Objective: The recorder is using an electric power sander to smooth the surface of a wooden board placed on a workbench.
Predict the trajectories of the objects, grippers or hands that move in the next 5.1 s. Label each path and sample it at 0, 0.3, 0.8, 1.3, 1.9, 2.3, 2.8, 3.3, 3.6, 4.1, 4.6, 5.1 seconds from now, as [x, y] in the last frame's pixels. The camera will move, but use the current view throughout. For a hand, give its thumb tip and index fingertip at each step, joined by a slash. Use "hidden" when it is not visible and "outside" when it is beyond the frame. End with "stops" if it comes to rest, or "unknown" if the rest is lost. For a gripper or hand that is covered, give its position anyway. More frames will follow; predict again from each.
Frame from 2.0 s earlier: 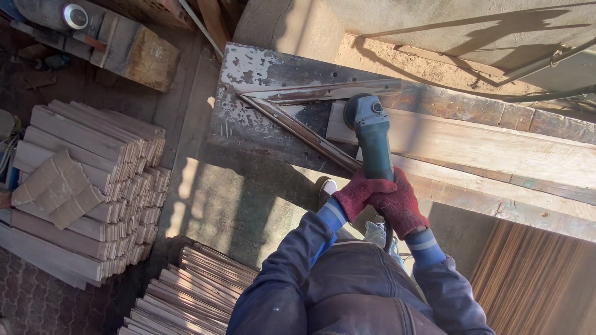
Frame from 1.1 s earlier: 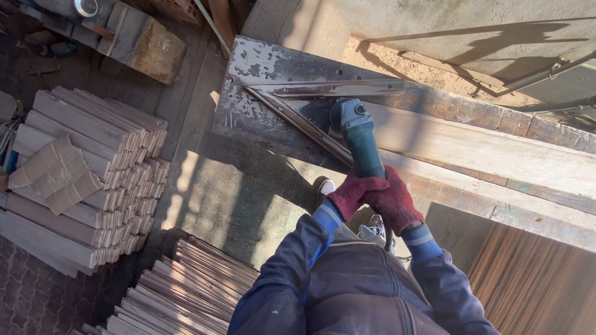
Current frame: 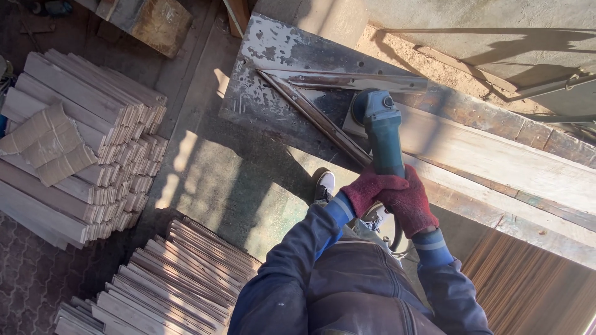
teal electric disc sander: [384, 135] [388, 144] [378, 144] [396, 136] [493, 181] [426, 154] [378, 146] [497, 176] [571, 204] [545, 190] [460, 168] [431, 158]
left hand: [399, 162]/[397, 160] [412, 194]/[402, 175] [404, 194]/[392, 177] [415, 187]/[413, 161] [490, 235]/[486, 205] [440, 211]/[429, 180] [393, 196]/[382, 181] [499, 228]/[488, 205] [566, 257]/[553, 231] [547, 242]/[534, 217] [471, 223]/[459, 197] [450, 210]/[434, 187]
right hand: [374, 188]/[393, 168] [379, 201]/[396, 179] [368, 201]/[388, 173] [381, 190]/[404, 170] [442, 219]/[464, 213] [402, 209]/[420, 193] [369, 202]/[389, 174] [466, 230]/[477, 212] [525, 240]/[539, 234] [502, 231]/[519, 224] [441, 229]/[453, 204] [417, 214]/[429, 193]

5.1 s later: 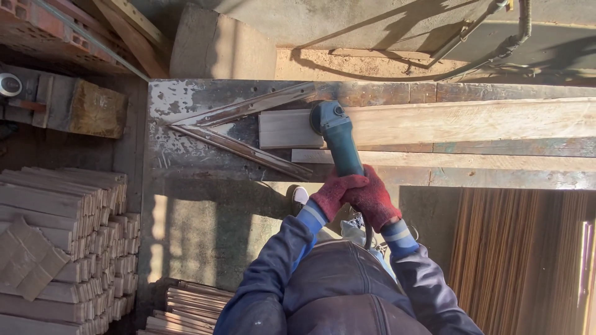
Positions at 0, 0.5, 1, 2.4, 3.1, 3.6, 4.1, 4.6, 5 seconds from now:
teal electric disc sander: [340, 140] [445, 138] [436, 137] [383, 140] [465, 146] [380, 150] [292, 150] [307, 151] [285, 157]
left hand: [370, 181]/[357, 164] [461, 184]/[447, 163] [456, 179]/[442, 160] [405, 187]/[393, 167] [475, 195]/[464, 174] [402, 196]/[391, 176] [321, 192]/[313, 176] [334, 192]/[326, 171] [319, 194]/[311, 179]
right hand: [341, 194]/[351, 172] [422, 191]/[439, 174] [412, 186]/[430, 172] [380, 187]/[385, 170] [446, 201]/[462, 179] [374, 214]/[383, 191] [293, 205]/[308, 175] [308, 210]/[319, 185] [296, 210]/[305, 179]

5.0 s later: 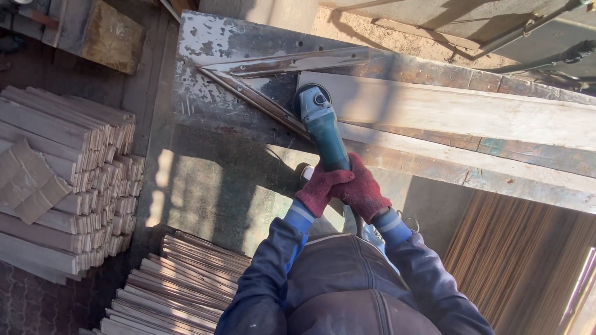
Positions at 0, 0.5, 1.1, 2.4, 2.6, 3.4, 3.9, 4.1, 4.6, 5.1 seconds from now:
teal electric disc sander: [324, 129] [429, 139] [399, 138] [347, 126] [341, 124] [439, 120] [325, 117] [360, 114] [509, 130] [469, 124]
left hand: [355, 174]/[345, 157] [443, 193]/[431, 165] [424, 188]/[411, 171] [380, 176]/[368, 160] [371, 172]/[360, 157] [460, 172]/[447, 147] [361, 156]/[347, 149] [387, 159]/[372, 147] [521, 181]/[498, 159] [496, 179]/[476, 162]
right hand: [328, 187]/[341, 156] [408, 189]/[424, 177] [395, 195]/[408, 168] [357, 188]/[366, 155] [351, 182]/[358, 153] [420, 177]/[432, 162] [337, 172]/[342, 140] [367, 172]/[374, 146] [479, 182]/[493, 166] [451, 181]/[462, 160]

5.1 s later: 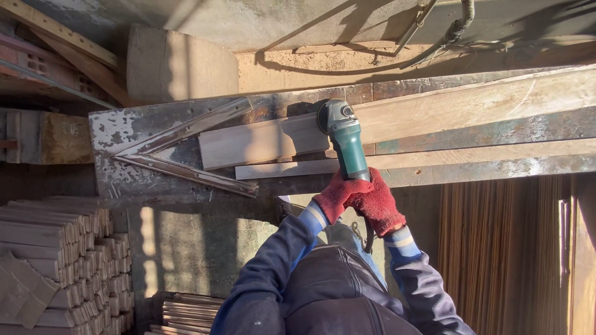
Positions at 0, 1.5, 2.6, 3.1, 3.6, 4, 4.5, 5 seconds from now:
teal electric disc sander: [346, 140] [351, 150] [227, 160] [217, 164] [219, 162] [218, 162] [233, 155] [337, 140]
left hand: [379, 186]/[367, 170] [374, 196]/[365, 175] [259, 194]/[256, 181] [253, 196]/[250, 182] [248, 199]/[248, 184] [247, 198]/[248, 182] [262, 188]/[264, 177] [356, 186]/[351, 165]
right hand: [344, 197]/[356, 171] [341, 207]/[351, 190] [233, 221]/[246, 188] [224, 222]/[237, 192] [233, 216]/[244, 190] [232, 217]/[243, 189] [246, 209]/[261, 181] [322, 193]/[343, 177]

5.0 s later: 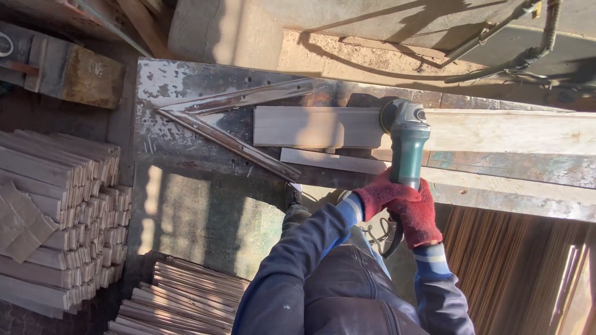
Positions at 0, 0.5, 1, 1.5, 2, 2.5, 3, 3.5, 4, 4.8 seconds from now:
teal electric disc sander: [409, 143] [417, 147] [304, 142] [296, 148] [432, 150] [455, 151] [497, 158] [491, 156] [495, 162] [517, 181]
wide pale wooden board: [449, 130] [449, 130] [449, 130] [449, 130] [449, 130] [449, 130] [449, 130] [449, 130] [449, 130] [427, 134]
left hand: [425, 195]/[414, 172] [434, 197]/[423, 174] [334, 185]/[324, 167] [322, 190]/[316, 178] [447, 202]/[432, 175] [469, 204]/[456, 181] [502, 209]/[486, 184] [497, 207]/[480, 183] [452, 195]/[454, 184] [414, 127]/[414, 104]
right hand: [382, 194]/[402, 182] [394, 195]/[411, 184] [303, 202]/[318, 176] [297, 204]/[312, 176] [411, 206]/[427, 185] [436, 202]/[451, 181] [473, 207]/[486, 194] [466, 210]/[479, 190] [457, 213]/[470, 202] [474, 224]/[487, 210]

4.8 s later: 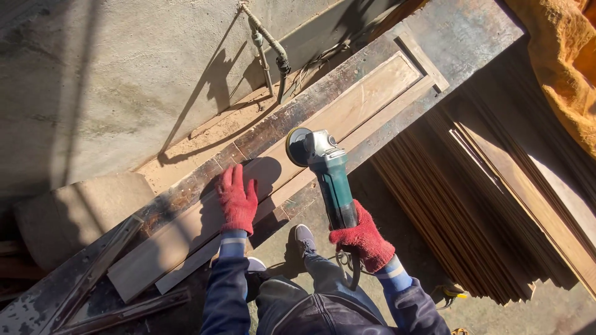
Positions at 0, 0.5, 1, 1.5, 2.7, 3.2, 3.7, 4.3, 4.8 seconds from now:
teal electric disc sander: [329, 177] [330, 192] [306, 211] [246, 219] [501, 178] [468, 151] [317, 216] [242, 242] [246, 230]
wide pale wooden board: [277, 167] [294, 161] [306, 159] [281, 163] [294, 163] [298, 156] [275, 170] [228, 225] [228, 225]
left hand: [253, 181]/[239, 165] [145, 265]/[134, 260] [142, 258]/[131, 257] [130, 279]/[113, 278] [328, 126]/[320, 122] [222, 186]/[199, 184] [152, 269]/[146, 267] [180, 295]/[177, 269] [281, 255]/[274, 234]
right hand: [323, 240]/[334, 211] [339, 255]/[333, 229] [299, 281]/[308, 251] [261, 284]/[265, 251] [468, 228]/[477, 211] [450, 205]/[449, 181] [325, 274]/[317, 248] [261, 309]/[259, 275] [260, 287]/[272, 263]

